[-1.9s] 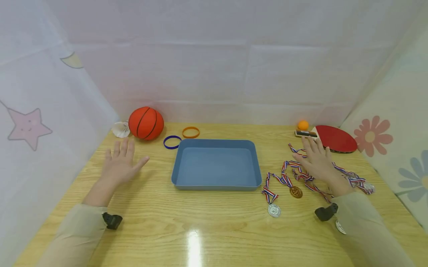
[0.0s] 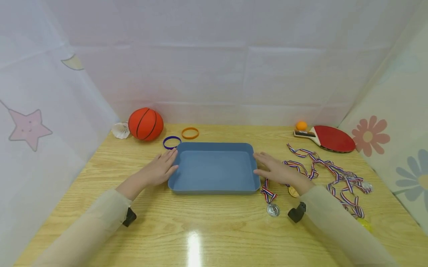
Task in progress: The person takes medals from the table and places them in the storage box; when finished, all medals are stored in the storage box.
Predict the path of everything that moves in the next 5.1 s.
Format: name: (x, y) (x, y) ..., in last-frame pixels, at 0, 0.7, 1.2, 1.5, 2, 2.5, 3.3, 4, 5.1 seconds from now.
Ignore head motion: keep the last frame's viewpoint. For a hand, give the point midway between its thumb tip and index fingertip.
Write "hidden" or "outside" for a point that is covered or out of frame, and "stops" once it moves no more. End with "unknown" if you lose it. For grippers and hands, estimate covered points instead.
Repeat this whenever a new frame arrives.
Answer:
blue plastic tray: (214, 169) (211, 182) stops
silver medal with striped ribbon: (273, 210) (273, 210) (273, 210) (273, 210) (273, 210) (272, 209) (287, 182) (301, 155) (269, 148)
left hand: (172, 160) (166, 174) (166, 177) unknown

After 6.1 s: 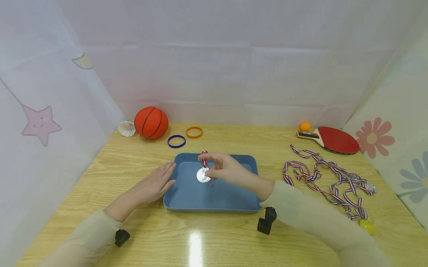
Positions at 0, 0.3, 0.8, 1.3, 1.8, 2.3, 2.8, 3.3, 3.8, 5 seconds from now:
silver medal with striped ribbon: (203, 175) (192, 174) (188, 191) (185, 200) (179, 203) (175, 203) stops
right hand: (195, 166) (185, 164) (179, 179) (179, 193) (174, 197) (173, 193) (178, 191) (212, 177) (267, 172) (287, 190)

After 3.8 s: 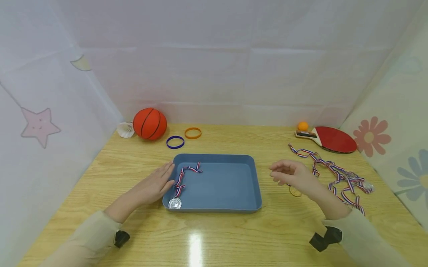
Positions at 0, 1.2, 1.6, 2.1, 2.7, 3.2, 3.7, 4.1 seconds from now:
bronze medal with striped ribbon: (295, 191) (295, 189) (296, 191) (295, 187) (301, 164) (309, 144) (312, 130) hidden
right hand: (265, 172) (286, 190) (287, 188) (287, 179) (297, 158) (306, 139) (309, 122) unknown

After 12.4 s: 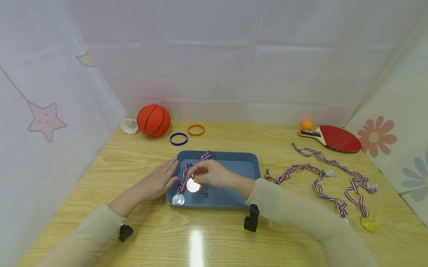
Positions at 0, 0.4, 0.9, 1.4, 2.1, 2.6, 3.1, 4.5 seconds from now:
bronze medal with striped ribbon: (193, 185) (198, 198) (197, 199) (193, 200) stops
right hand: (185, 178) (190, 191) (187, 192) (185, 189) (185, 190) (199, 172) (260, 158) (320, 168)

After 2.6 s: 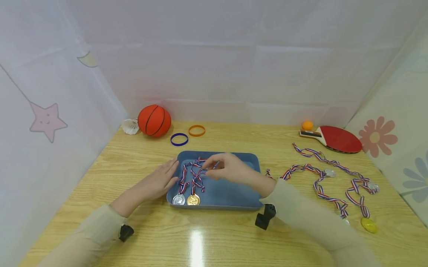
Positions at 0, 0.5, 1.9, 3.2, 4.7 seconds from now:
right hand: (199, 172) (260, 158) (320, 168) (321, 165) unknown

